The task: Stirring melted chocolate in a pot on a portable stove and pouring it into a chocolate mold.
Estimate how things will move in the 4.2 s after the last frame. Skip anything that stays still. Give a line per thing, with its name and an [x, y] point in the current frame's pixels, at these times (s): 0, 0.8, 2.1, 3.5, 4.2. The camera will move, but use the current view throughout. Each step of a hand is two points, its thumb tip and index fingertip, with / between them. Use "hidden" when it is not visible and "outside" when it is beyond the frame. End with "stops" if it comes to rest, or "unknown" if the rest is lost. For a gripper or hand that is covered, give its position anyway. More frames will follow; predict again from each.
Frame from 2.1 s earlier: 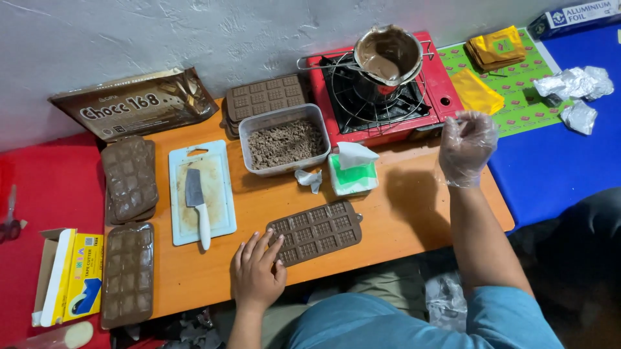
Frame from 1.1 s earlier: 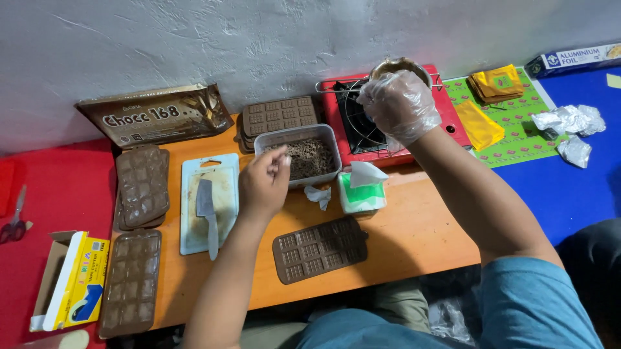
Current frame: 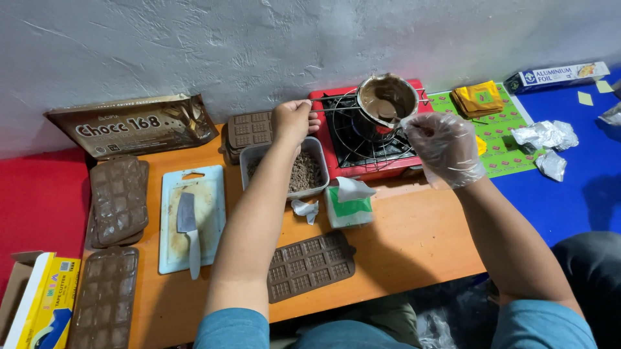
metal spoon: [396, 121] [409, 91] [397, 77] [381, 81] [395, 99]
right hand: [410, 128]/[410, 123] [442, 78]/[443, 66] [415, 57]/[417, 48] [394, 81]/[390, 73] [421, 96]/[422, 94]

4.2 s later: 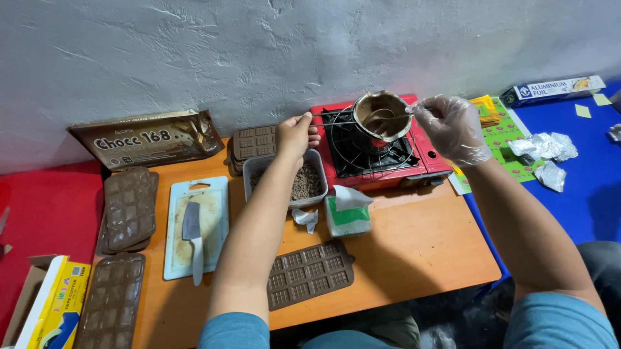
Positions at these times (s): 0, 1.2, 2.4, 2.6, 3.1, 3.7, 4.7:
metal spoon: [393, 117] [407, 113] [394, 106] [391, 102] [384, 91] [374, 99] [382, 117]
left hand: [307, 115]/[310, 120] [278, 288]/[264, 265] [264, 297]/[255, 284] [263, 297]/[256, 283] [263, 297]/[256, 284] stops
right hand: [416, 113]/[417, 111] [432, 105]/[424, 101] [428, 86]/[413, 83] [422, 77]/[407, 73] [404, 60]/[391, 60] [392, 95]/[379, 90] [401, 112]/[400, 115]

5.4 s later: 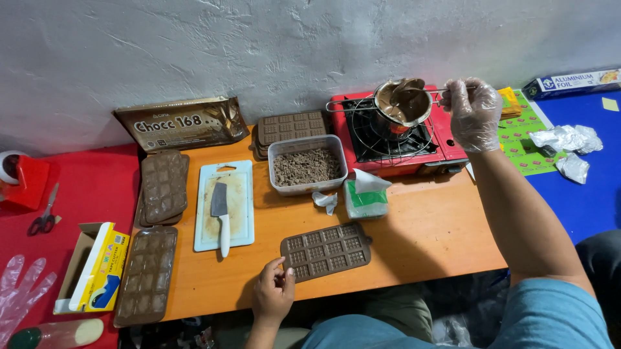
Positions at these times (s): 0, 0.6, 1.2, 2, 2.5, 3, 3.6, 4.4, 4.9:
metal spoon: [423, 91] [421, 95] [412, 102] [416, 99] [407, 102] [405, 99] [413, 101] [424, 105] [425, 101]
left hand: [288, 272]/[282, 260] [289, 272]/[283, 259] [289, 272]/[283, 260] [290, 273]/[283, 260] [289, 274]/[284, 261] [290, 273]/[284, 260] [293, 240]/[284, 224] [352, 122]/[351, 89] [355, 111]/[349, 103]
right hand: [454, 86]/[451, 90] [447, 91]/[446, 95] [436, 96]/[434, 101] [437, 93]/[435, 98] [423, 100]/[422, 99] [419, 100]/[420, 101] [431, 107]/[430, 103] [444, 109]/[445, 111] [444, 105]/[444, 107]

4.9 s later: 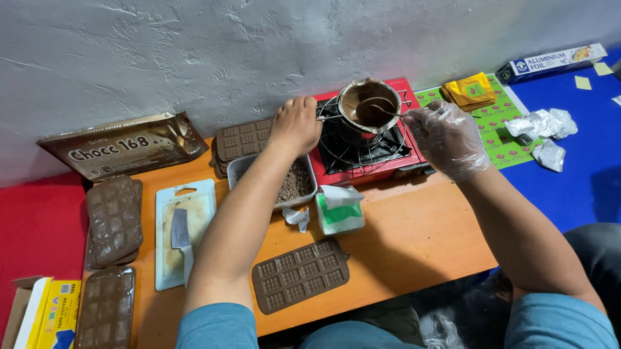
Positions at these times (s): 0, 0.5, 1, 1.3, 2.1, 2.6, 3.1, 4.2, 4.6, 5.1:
small metal melting pot with wire handle: [370, 106] [377, 85] [377, 85] [373, 95] [369, 103] [369, 103] [368, 105] stops
metal spoon: [388, 112] [397, 95] [399, 94] [394, 103] [387, 108] [388, 107] [386, 109] [377, 109] [386, 102] [385, 99]
left hand: [316, 121]/[309, 112] [318, 105]/[308, 96] [320, 104]/[310, 96] [321, 112]/[309, 103] [315, 119]/[307, 106] [301, 104]/[292, 107] [291, 105]/[298, 123] stops
right hand: [408, 117]/[409, 119] [417, 104]/[418, 102] [419, 103]/[420, 102] [414, 109]/[414, 108] [405, 114]/[407, 115] [403, 113]/[405, 114] [406, 107]/[407, 110] [394, 109]/[396, 111] [413, 96]/[417, 110] [410, 85]/[416, 99]

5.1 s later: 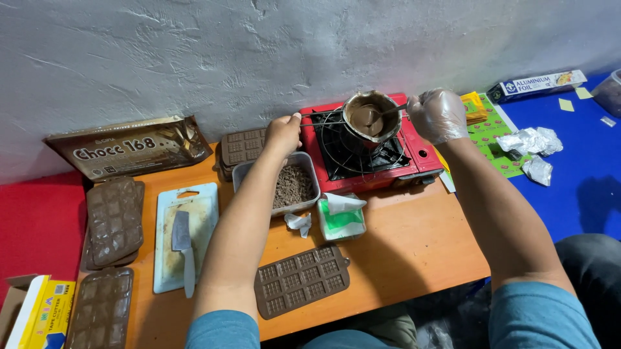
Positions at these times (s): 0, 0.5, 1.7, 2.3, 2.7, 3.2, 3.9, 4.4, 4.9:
metal spoon: [389, 111] [388, 116] [381, 132] hidden hidden hidden [394, 122] [382, 102] [381, 99]
left hand: [299, 116]/[304, 131] [299, 117]/[304, 132] [299, 123]/[289, 112] [288, 300]/[276, 267] [290, 337]/[279, 316] [289, 340]/[280, 325] [246, 311]/[228, 299] [248, 305]/[233, 293] [248, 306]/[237, 296]
right hand: [413, 100]/[418, 113] [400, 106]/[410, 122] [392, 137]/[391, 137] [345, 127]/[340, 128] [337, 114]/[339, 118] [365, 135]/[365, 141] [422, 114]/[424, 111] [401, 83]/[404, 74] [395, 82]/[395, 71]

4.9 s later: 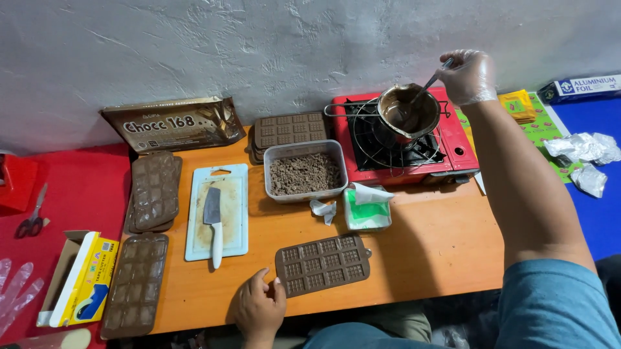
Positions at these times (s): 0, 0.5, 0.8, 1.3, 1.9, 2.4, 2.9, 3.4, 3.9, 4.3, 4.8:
metal spoon: [423, 90] [419, 91] [412, 105] [412, 126] [416, 128] [422, 115] [426, 109] [424, 109] [415, 118] [420, 114] [419, 121]
right hand: [441, 72]/[442, 60] [436, 75]/[430, 64] [422, 107]/[416, 100] [430, 133]/[429, 128] [435, 130]/[433, 127] [444, 118]/[442, 110] [450, 116]/[446, 112] [446, 120]/[442, 114] [432, 127]/[430, 121] [436, 121]/[434, 115] [438, 120]/[436, 118]

